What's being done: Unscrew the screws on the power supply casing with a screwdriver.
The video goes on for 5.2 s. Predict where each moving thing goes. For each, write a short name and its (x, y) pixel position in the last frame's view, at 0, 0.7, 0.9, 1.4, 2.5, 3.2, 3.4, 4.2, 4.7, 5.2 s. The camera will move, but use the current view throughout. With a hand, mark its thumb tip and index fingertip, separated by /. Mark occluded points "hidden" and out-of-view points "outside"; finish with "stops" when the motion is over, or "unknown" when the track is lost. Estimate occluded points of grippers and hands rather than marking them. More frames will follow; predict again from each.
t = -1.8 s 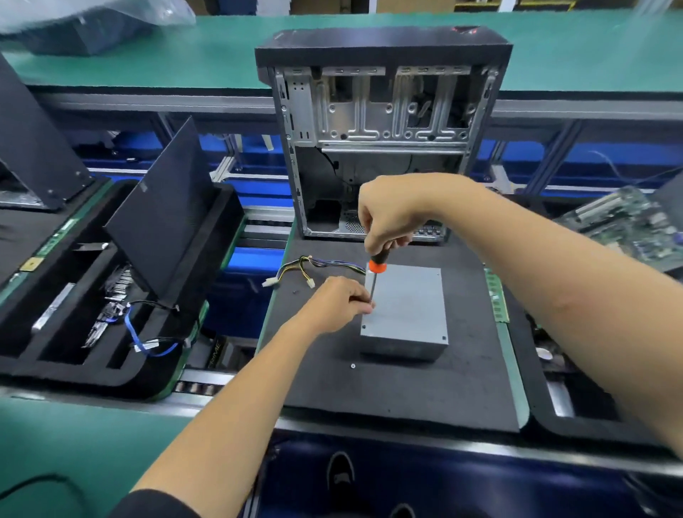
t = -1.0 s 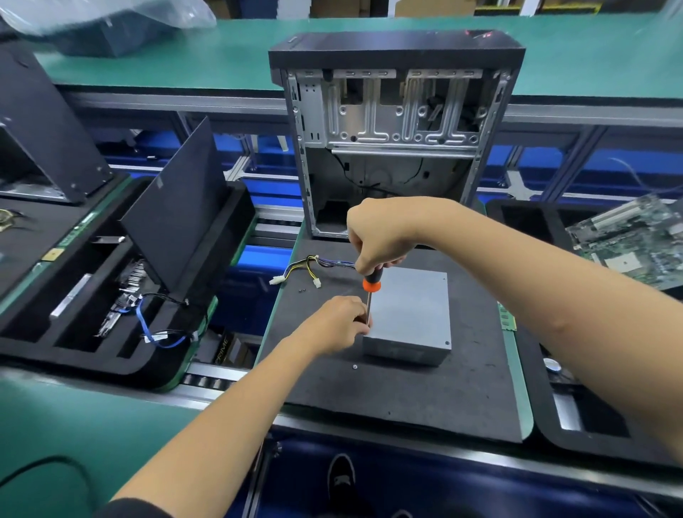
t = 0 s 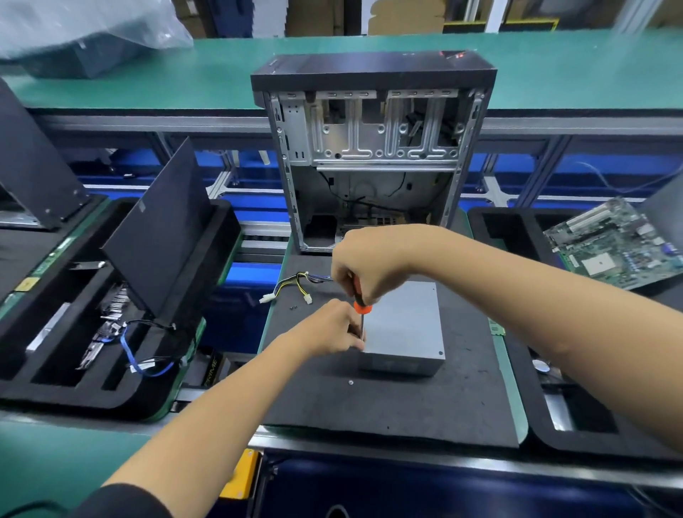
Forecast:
right hand: (366, 291)/(361, 293) (357, 284)/(359, 270) (352, 263)/(360, 262) (357, 270)/(364, 265) (358, 295)/(366, 284) (376, 286)/(366, 285) (379, 294)/(366, 300) (374, 291)/(355, 279) (359, 300)/(365, 286) (365, 297)/(368, 282)

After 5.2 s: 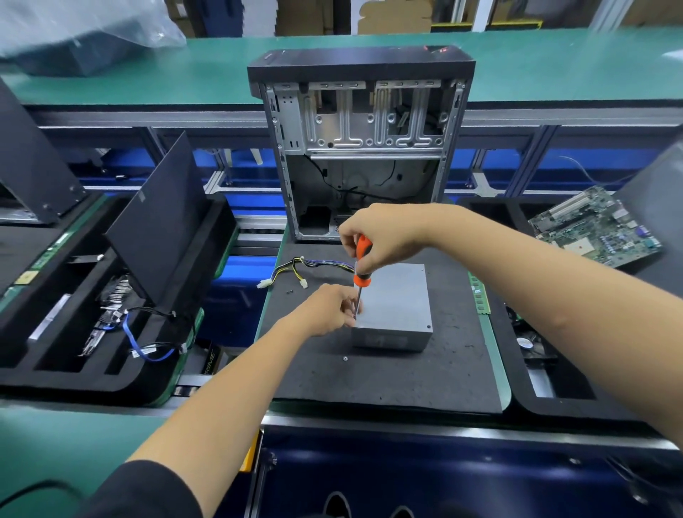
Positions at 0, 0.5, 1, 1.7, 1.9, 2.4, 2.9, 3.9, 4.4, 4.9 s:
orange and black screwdriver: (362, 279) (361, 278) (362, 274) (371, 271) (368, 263) (369, 298) (369, 299) (370, 301) (371, 301) (322, 275)
left hand: (351, 322)/(355, 316) (350, 318)/(350, 317) (348, 315)/(349, 318) (342, 317)/(349, 310) (341, 311)/(346, 308) (355, 307)/(344, 310) (346, 312)/(345, 317) (359, 309)/(346, 313) (330, 314)/(341, 315) (283, 300)/(291, 299)
right hand: (357, 268)/(359, 254) (355, 262)/(355, 252) (355, 252)/(357, 247) (362, 248)/(364, 244) (365, 242)/(369, 238) (387, 310)/(392, 314) (382, 314)/(387, 308) (386, 315)/(388, 309) (385, 315)/(387, 308) (330, 291)/(337, 281)

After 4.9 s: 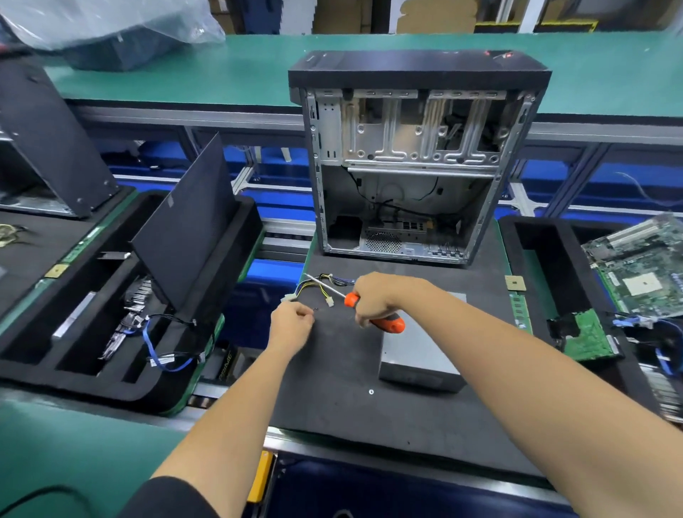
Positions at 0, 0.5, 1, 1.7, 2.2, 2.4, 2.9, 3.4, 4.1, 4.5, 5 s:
orange and black screwdriver: (353, 301) (339, 291) (343, 287) (398, 288) (494, 316) (500, 331) (511, 341) (511, 336) (504, 343) stops
left hand: (308, 320)/(316, 319) (300, 313)/(308, 311) (310, 313)/(310, 311) (353, 291)/(355, 281) (466, 350)/(463, 350) (476, 366)/(473, 371) (467, 364)/(474, 369) (466, 369)/(472, 369) (468, 369)/(472, 369) (471, 372)/(474, 368) (472, 372)/(472, 371)
right hand: (361, 320)/(370, 310) (343, 311)/(350, 299) (349, 308)/(354, 295) (415, 301)/(420, 296) (484, 290)/(495, 281) (493, 305)/(507, 302) (502, 305)/(528, 306) (511, 301)/(530, 306) (482, 326)/(512, 319) (498, 324)/(501, 322) (474, 291)/(529, 315)

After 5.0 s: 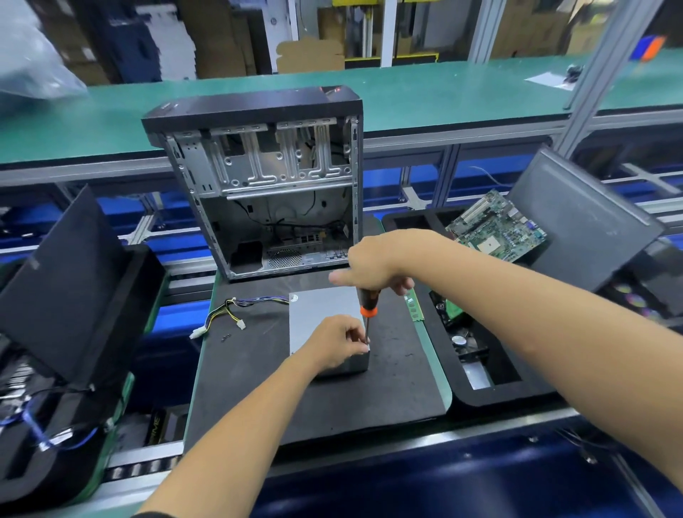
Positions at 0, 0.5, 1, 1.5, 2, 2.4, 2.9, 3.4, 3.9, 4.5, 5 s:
right hand: (335, 276)/(379, 284) (353, 303)/(358, 288) (369, 287)/(353, 289) (357, 273)/(371, 275) (359, 275)/(373, 277) (349, 272)/(376, 277) (351, 282)/(359, 276) (364, 285)/(354, 277) (362, 291)/(353, 282) (343, 286)/(366, 274) (348, 272)/(367, 273)

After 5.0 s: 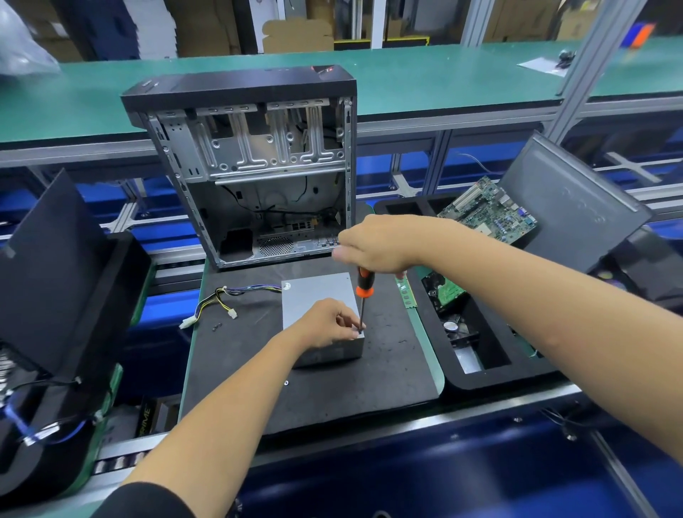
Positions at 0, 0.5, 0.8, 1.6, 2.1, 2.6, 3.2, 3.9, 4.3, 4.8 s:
orange and black screwdriver: (365, 289) (368, 289) (359, 292) (360, 291) (362, 292) (361, 290) (368, 291) (378, 288) (346, 264) (249, 265)
left hand: (355, 334)/(360, 329) (358, 336)/(360, 333) (358, 335)/(358, 334) (356, 336)/(356, 335) (359, 335)/(361, 333) (359, 335)/(359, 333) (362, 333)/(360, 331) (365, 327)/(357, 330) (323, 307)/(322, 311) (210, 338)/(207, 338)
right hand: (344, 258)/(362, 259) (362, 250)/(372, 251) (356, 276)/(352, 266) (364, 275)/(352, 266) (360, 276)/(351, 267) (352, 276)/(353, 263) (352, 257)/(377, 259) (380, 273)/(375, 267) (352, 251)/(360, 252) (263, 276)/(263, 275)

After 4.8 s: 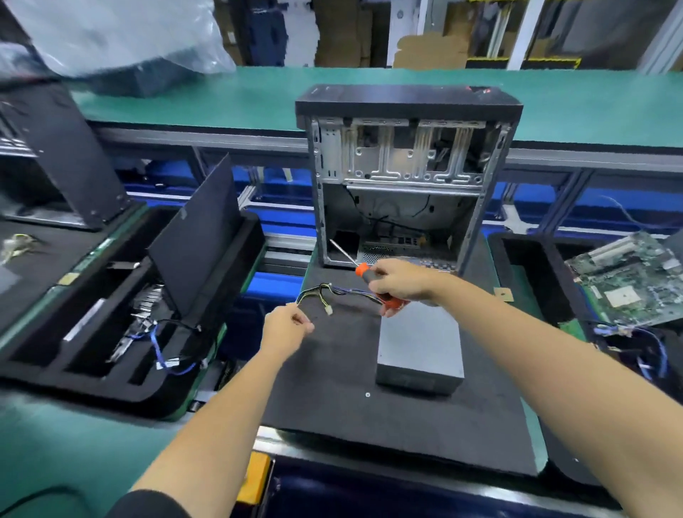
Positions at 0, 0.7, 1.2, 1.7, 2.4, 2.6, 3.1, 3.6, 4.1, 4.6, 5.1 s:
orange and black screwdriver: (366, 272) (344, 279) (359, 268) (460, 281) (453, 306) (472, 314) (482, 324) (472, 335) (474, 342) (482, 332) (488, 291)
grey metal power supply: (419, 346) (419, 346) (419, 346) (420, 340) (425, 343) (440, 341) (443, 337) (431, 339) (432, 336) (433, 338) (433, 314)
left hand: (310, 329)/(308, 328) (307, 321)/(306, 319) (301, 315)/(304, 311) (432, 336)/(406, 309) (435, 387)/(429, 321) (424, 379)/(434, 322) (393, 342)/(397, 337) (407, 372)/(396, 317) (416, 371)/(403, 329) (404, 355)/(403, 339) (400, 286)/(387, 305)
right hand: (376, 286)/(376, 285) (353, 289)/(352, 287) (365, 282)/(369, 278) (462, 290)/(467, 297) (463, 314)/(466, 319) (484, 326)/(492, 331) (476, 347)/(493, 343) (454, 360)/(480, 356) (473, 377)/(486, 354) (475, 367)/(496, 349) (464, 298)/(496, 305)

